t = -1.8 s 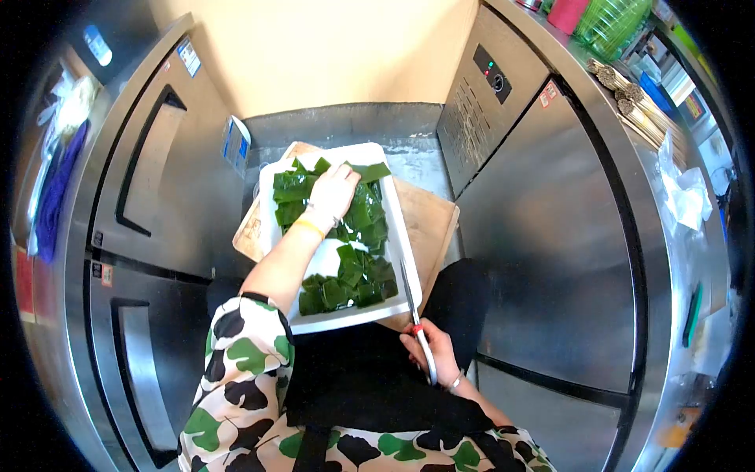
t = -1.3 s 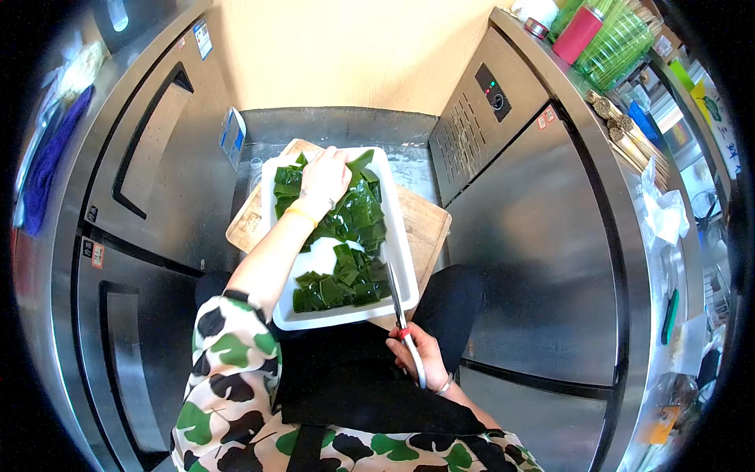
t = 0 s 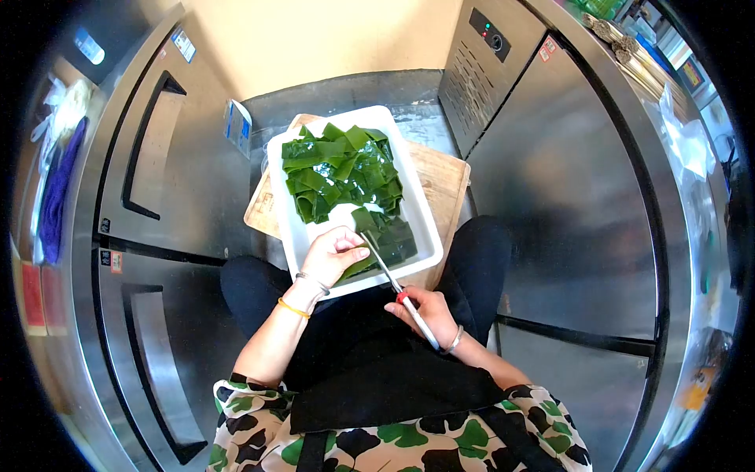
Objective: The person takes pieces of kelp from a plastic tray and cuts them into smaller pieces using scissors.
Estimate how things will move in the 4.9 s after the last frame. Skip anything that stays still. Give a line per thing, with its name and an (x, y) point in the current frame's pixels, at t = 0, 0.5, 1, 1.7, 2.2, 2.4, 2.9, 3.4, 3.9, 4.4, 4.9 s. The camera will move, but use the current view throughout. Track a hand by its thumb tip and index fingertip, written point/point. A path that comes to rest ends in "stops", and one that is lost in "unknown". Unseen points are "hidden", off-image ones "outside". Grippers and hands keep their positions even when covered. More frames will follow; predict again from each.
metal scissors with red band: (400, 293) (398, 294) (391, 287) (426, 287) (428, 285) (428, 287) (412, 286) (394, 272) (388, 283) (393, 292) (407, 292)
long green kelp strip: (363, 234) (335, 209) (363, 241) hidden hidden hidden hidden hidden hidden hidden hidden
green kelp strip: hidden hidden hidden hidden hidden (380, 188) (336, 194) (351, 238) (343, 238) (347, 240) (341, 220)
left hand: (366, 252)/(361, 244) (325, 220)/(325, 201) (357, 250)/(356, 235) (348, 224)/(357, 210) (385, 204)/(385, 193) (381, 193)/(382, 188) (320, 194)/(330, 179) (327, 228)/(331, 221) (343, 236)/(336, 227) (358, 246)/(350, 237) (340, 237)/(339, 226)
right hand: (388, 307)/(402, 304) (385, 310)/(398, 303) (379, 301)/(392, 302) (412, 299)/(419, 300) (414, 301)/(424, 298) (416, 301)/(425, 297) (402, 303)/(408, 299) (383, 286)/(386, 289) (374, 301)/(386, 296) (380, 308)/(395, 305) (397, 308)/(409, 302)

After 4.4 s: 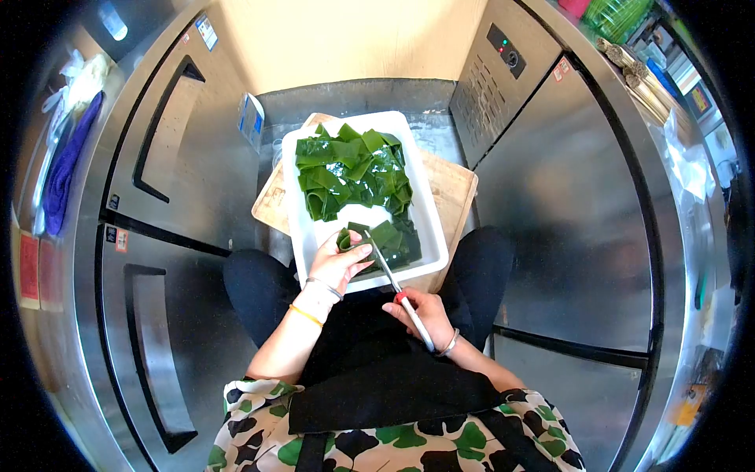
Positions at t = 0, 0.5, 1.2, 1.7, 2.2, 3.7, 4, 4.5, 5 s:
metal scissors with red band: (399, 293) (412, 294) (402, 299) (405, 297) (433, 296) (402, 278) (399, 254) (400, 277) (402, 282)
green kelp strip: (356, 240) (352, 219) (363, 254) (367, 246) hidden hidden hidden hidden hidden
green kelp strip: hidden hidden hidden hidden hidden (339, 183) (346, 215) (362, 229) (370, 235)
left hand: (366, 245)/(360, 236) (350, 235)/(349, 225) (355, 267)/(372, 227) (358, 259)/(372, 216) (380, 241)/(396, 235) (320, 193)/(324, 179) (329, 232)/(331, 213) (355, 243)/(357, 235) (362, 245)/(363, 238)
right hand: (385, 308)/(399, 306) (402, 309)/(413, 304) (395, 317)/(407, 307) (396, 317)/(407, 309) (424, 310)/(433, 306) (398, 289)/(392, 296) (385, 267)/(389, 273) (387, 292)/(401, 286) (390, 296)/(404, 290)

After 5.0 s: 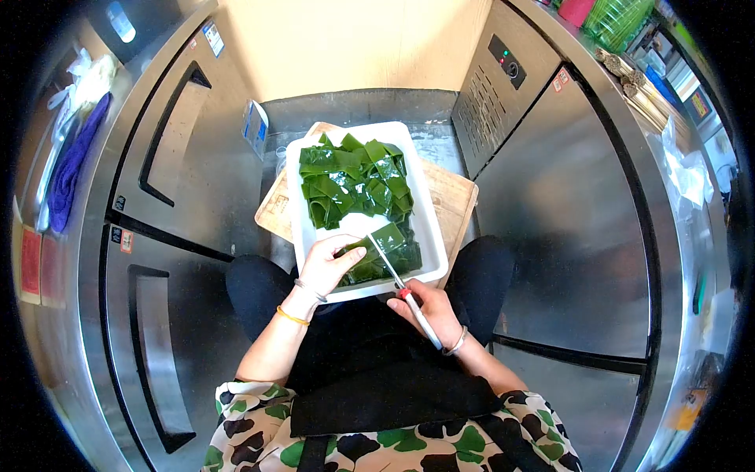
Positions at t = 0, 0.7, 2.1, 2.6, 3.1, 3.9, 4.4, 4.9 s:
metal scissors with red band: (402, 289) (404, 299) (427, 296) (432, 293) (430, 293) (403, 289) (402, 298) (411, 299)
green kelp strip: (372, 243) (344, 222) hidden hidden hidden hidden hidden hidden
green kelp strip: hidden hidden hidden (387, 159) (389, 159) (366, 246) (363, 261) (336, 239)
left hand: (364, 252)/(365, 245) (333, 223)/(329, 208) (368, 248)/(387, 243) (377, 180)/(389, 168) (380, 169)/(382, 162) (368, 252)/(373, 251) (369, 266)/(370, 271) (337, 223)/(336, 209)
right hand: (390, 303)/(404, 297) (393, 314)/(402, 311) (417, 308)/(425, 306) (421, 306)/(429, 304) (420, 307)/(427, 303) (391, 304)/(398, 299) (391, 310)/(406, 307) (396, 313)/(408, 308)

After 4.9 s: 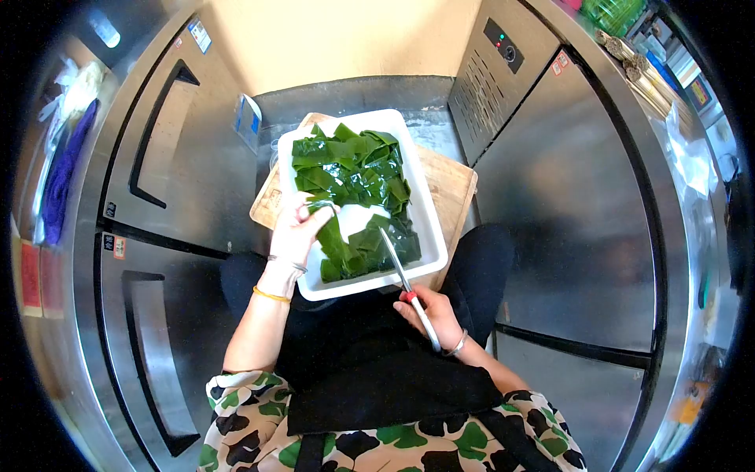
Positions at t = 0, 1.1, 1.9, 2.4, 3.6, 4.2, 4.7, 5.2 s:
metal scissors with red band: (409, 293) (391, 292) (440, 289) (437, 291) (407, 292) (406, 293) (400, 297) (402, 298)
green kelp strip: (329, 234) (360, 248) hidden hidden hidden hidden hidden hidden
green kelp strip: hidden hidden hidden (364, 143) (369, 241) (374, 249) (364, 243) (357, 235)
left hand: (330, 217)/(329, 203) (357, 246)/(346, 241) (389, 210)/(398, 197) (347, 124)/(353, 122) (367, 259)/(367, 242) (372, 253)/(370, 243) (361, 251)/(354, 243) (352, 239)/(346, 231)
right hand: (395, 307)/(407, 302) (378, 304)/(393, 309) (424, 301)/(432, 300) (424, 301)/(430, 299) (396, 308)/(406, 306) (395, 308)/(407, 304) (388, 313)/(401, 308) (391, 314)/(398, 307)

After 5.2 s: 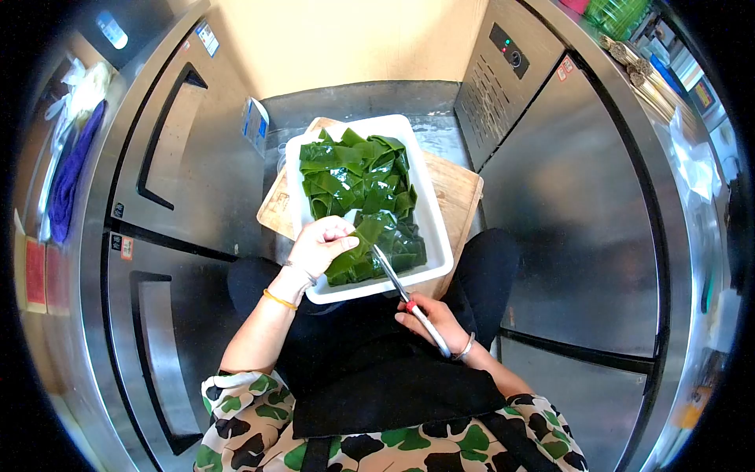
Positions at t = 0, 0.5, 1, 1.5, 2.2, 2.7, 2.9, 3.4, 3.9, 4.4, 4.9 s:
metal scissors with red band: (408, 302) (404, 298) (407, 300) (399, 289) (406, 293) (418, 296) (426, 296) (431, 293) (432, 294) (406, 291) (408, 293)
green kelp strip: (365, 240) (369, 250) (342, 211) (373, 248) (381, 258) hidden hidden hidden hidden hidden hidden
green kelp piece: hidden hidden hidden hidden hidden hidden hidden (359, 214) (357, 219) (371, 249) (371, 252)
left hand: (359, 243)/(354, 236) (370, 261)/(360, 245) (321, 225)/(324, 211) (357, 258)/(356, 239) (367, 265)/(370, 250) (354, 247)/(376, 236) (361, 235)/(380, 224) (368, 240)/(363, 224) (358, 231)/(355, 218) (370, 258)/(361, 244) (371, 265)/(361, 250)
right hand: (397, 318)/(404, 311) (392, 314)/(406, 308) (394, 317)/(403, 307) (387, 304)/(399, 304) (392, 308)/(408, 306) (406, 311)/(417, 308) (415, 309)/(425, 306) (420, 308)/(428, 306) (421, 309)/(430, 306) (395, 311)/(411, 301) (397, 308)/(412, 303)

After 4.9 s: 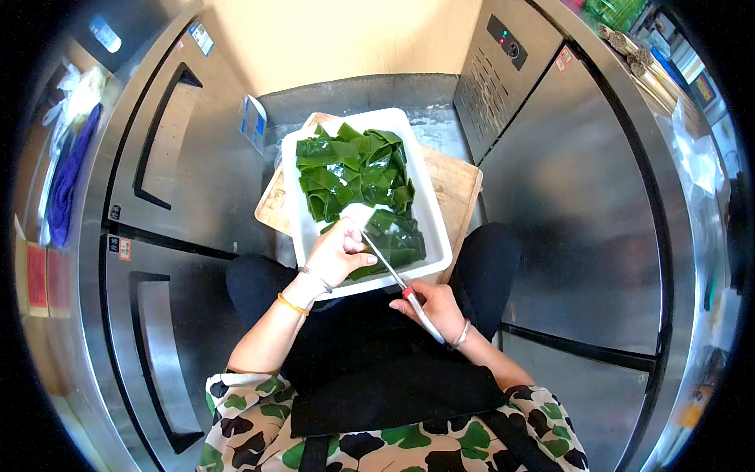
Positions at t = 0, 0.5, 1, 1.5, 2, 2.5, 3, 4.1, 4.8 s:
metal scissors with red band: (406, 289) (398, 293) (391, 276) (398, 280) (400, 281) (431, 276) (455, 271) (402, 294) (400, 293)
green kelp piece: (368, 248) (336, 216) (361, 235) (363, 241) (365, 237) hidden hidden hidden hidden
left hand: (368, 260)/(358, 245) (316, 212)/(318, 198) (346, 235)/(348, 223) (352, 243)/(366, 228) (361, 243)/(356, 237) (362, 271)/(365, 260) (400, 218)/(400, 197) (356, 249)/(360, 248) (365, 253)/(356, 253)
right hand: (394, 305)/(410, 299) (386, 310)/(393, 305) (379, 292)/(385, 291) (388, 292)/(392, 300) (397, 288)/(390, 300) (418, 284)/(417, 292) (441, 280)/(445, 285) (391, 312)/(397, 304) (390, 306)/(395, 313)

